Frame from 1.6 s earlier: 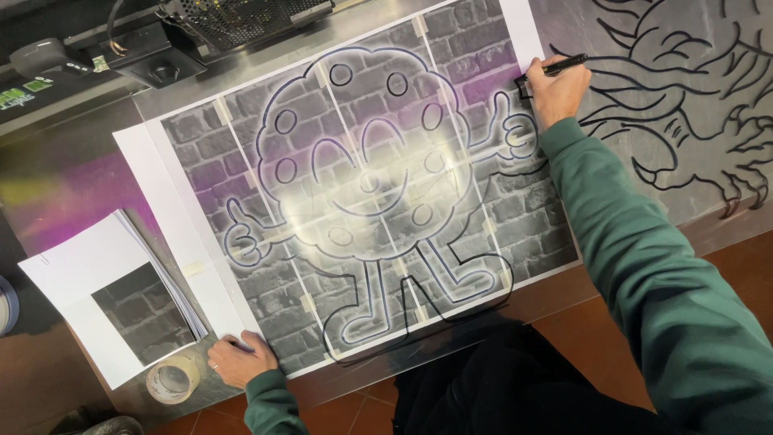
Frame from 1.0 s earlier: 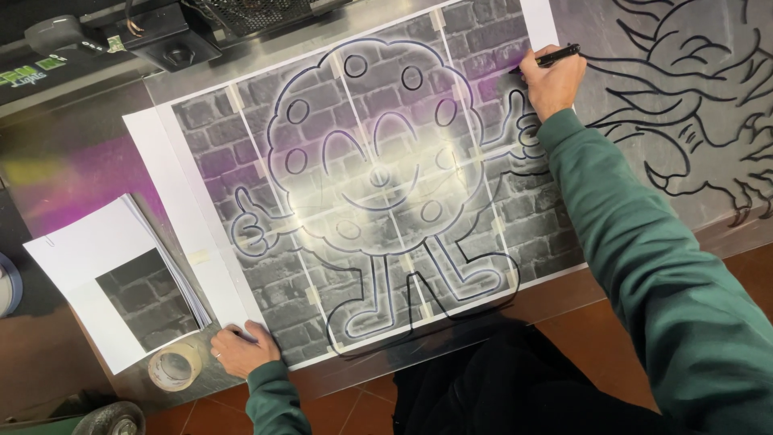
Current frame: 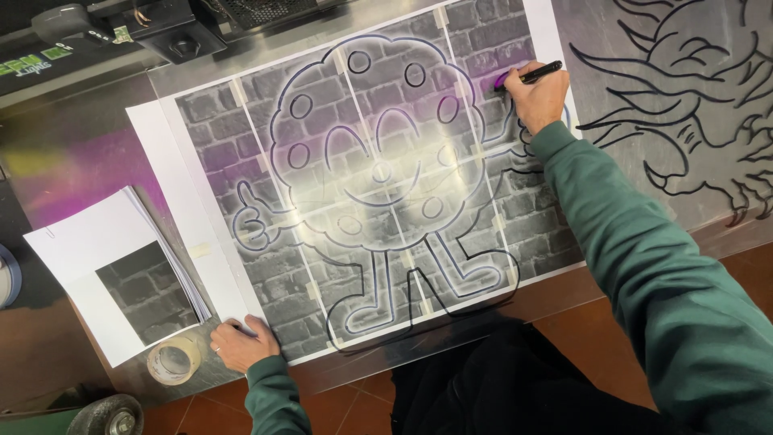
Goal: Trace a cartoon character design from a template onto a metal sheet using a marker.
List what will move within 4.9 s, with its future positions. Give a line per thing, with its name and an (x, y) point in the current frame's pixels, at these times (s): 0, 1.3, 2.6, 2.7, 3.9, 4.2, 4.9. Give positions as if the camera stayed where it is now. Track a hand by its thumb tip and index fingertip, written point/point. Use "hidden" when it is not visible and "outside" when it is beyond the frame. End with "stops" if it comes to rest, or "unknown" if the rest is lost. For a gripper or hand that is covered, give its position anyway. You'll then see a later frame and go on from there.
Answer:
black marker pen: (531, 76) (382, 225) (312, 211) (310, 211) (296, 221) (284, 230) (264, 231)
right hand: (511, 70)/(517, 79) (361, 222)/(361, 218) (292, 211)/(301, 218) (291, 212)/(301, 219) (277, 228)/(286, 229) (264, 238)/(274, 238) (245, 241)/(257, 239)

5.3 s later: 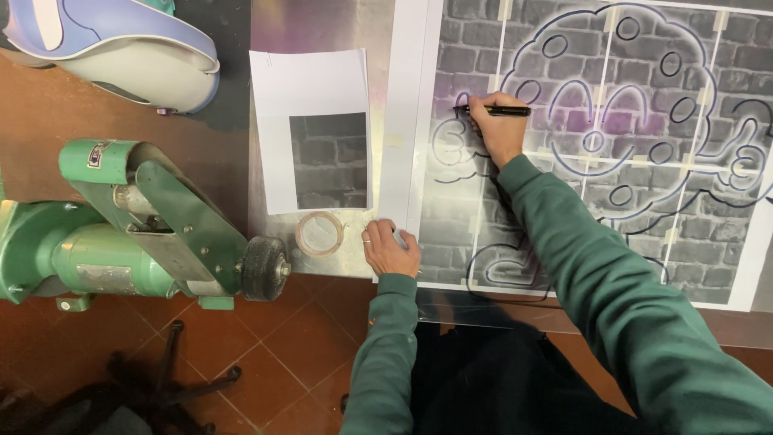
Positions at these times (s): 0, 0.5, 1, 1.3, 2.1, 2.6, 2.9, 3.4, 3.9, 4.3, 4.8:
black marker pen: (494, 110) (480, 109) (480, 109) (475, 110) (456, 124) (454, 138) (458, 147) (467, 155) (460, 148) (458, 146) (453, 135)
right hand: (472, 98)/(474, 112) (461, 98)/(461, 107) (460, 96)/(461, 108) (456, 99)/(459, 108) (435, 117)/(435, 118) (432, 136)/(438, 142) (435, 148)/(442, 151) (445, 162)/(453, 167) (441, 159)/(449, 162) (438, 157)/(447, 159) (430, 141)/(438, 146)

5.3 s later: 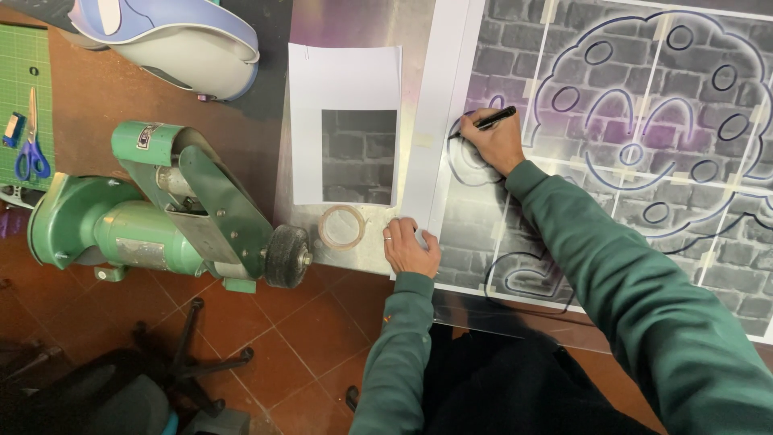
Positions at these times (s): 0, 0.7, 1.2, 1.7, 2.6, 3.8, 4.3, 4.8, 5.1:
black marker pen: (486, 122) (592, 101) (591, 117) (563, 99) (520, 94) (550, 85) (560, 91) (576, 99) (590, 116)
left hand: (426, 233)/(416, 228) (428, 236)/(418, 231) (429, 236)/(421, 233) (431, 237)/(421, 232) (428, 237)/(420, 233) (428, 238)/(420, 233) (428, 237)/(420, 232) (431, 236)/(423, 231) (437, 245)/(429, 240)
right hand: (462, 120)/(466, 127) (574, 86)/(573, 88) (574, 101)/(568, 115) (541, 88)/(540, 104) (495, 92)/(498, 100) (530, 73)/(525, 86) (545, 77)/(538, 92) (562, 86)/(553, 101) (577, 104)/(567, 115)

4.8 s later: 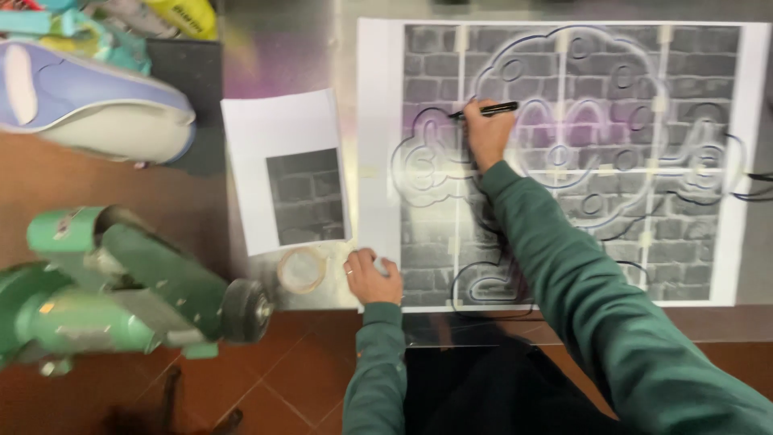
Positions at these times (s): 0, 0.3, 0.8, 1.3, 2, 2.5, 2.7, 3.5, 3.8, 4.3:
black marker pen: (486, 110) (500, 124) (607, 246) (580, 222) (492, 110) (503, 101) (496, 102) (489, 106) (492, 102) (584, 134)
right hand: (471, 101)/(467, 115) (486, 115)/(480, 126) (599, 229)/(586, 232) (569, 209)/(560, 206) (474, 105)/(472, 108) (486, 90)/(482, 95) (480, 94)/(476, 99) (470, 101)/(470, 102) (475, 94)/(474, 96) (567, 123)/(560, 118)

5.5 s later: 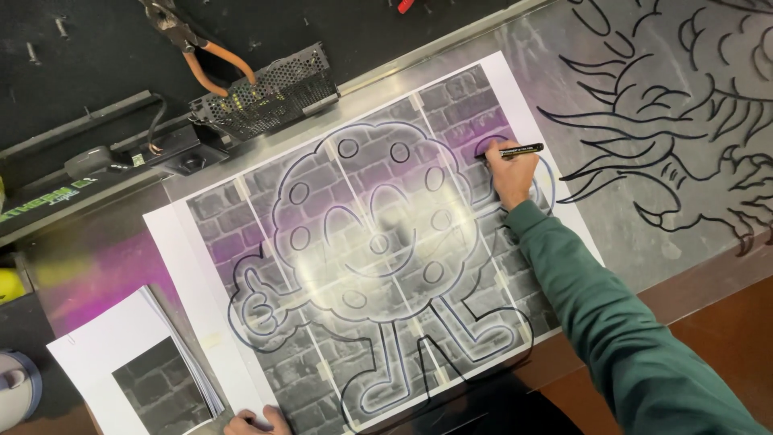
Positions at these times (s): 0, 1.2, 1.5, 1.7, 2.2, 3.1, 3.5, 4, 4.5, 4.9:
black marker pen: (511, 152) (492, 117) (482, 113) (479, 113) (468, 110) (473, 107) (481, 110) (493, 120) (501, 137) (497, 141)
right hand: (491, 143)/(490, 154) (471, 111)/(475, 123) (462, 108)/(466, 121) (458, 109)/(463, 121) (442, 116)/(447, 121) (448, 110)/(455, 117) (457, 110)/(462, 120) (471, 119)/(479, 128) (481, 136)/(487, 142) (478, 142)/(484, 148)

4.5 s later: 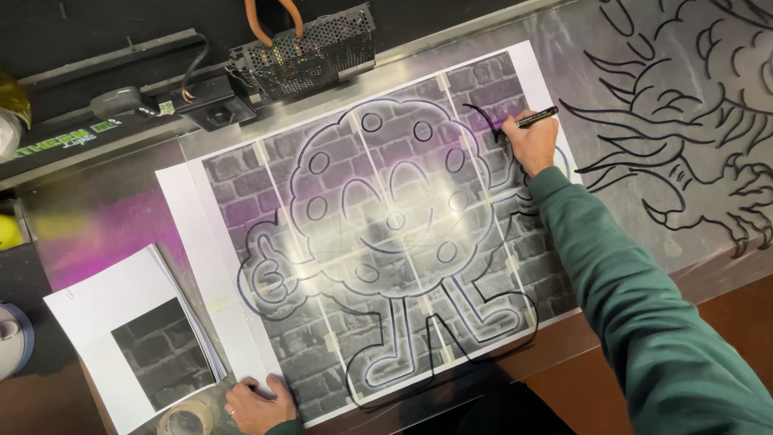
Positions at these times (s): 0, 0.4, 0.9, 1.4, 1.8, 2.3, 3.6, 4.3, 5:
black marker pen: (528, 121) (524, 125) (497, 90) (494, 90) (484, 83) (467, 68) (411, 59) (398, 62) (346, 75)
right hand: (509, 119)/(513, 126) (505, 125)/(510, 132) (480, 83)/(481, 95) (475, 83)/(478, 98) (466, 79)/(472, 93) (448, 65)/(457, 76) (391, 57)/(403, 63) (379, 59)/(388, 63) (329, 74)/(338, 76)

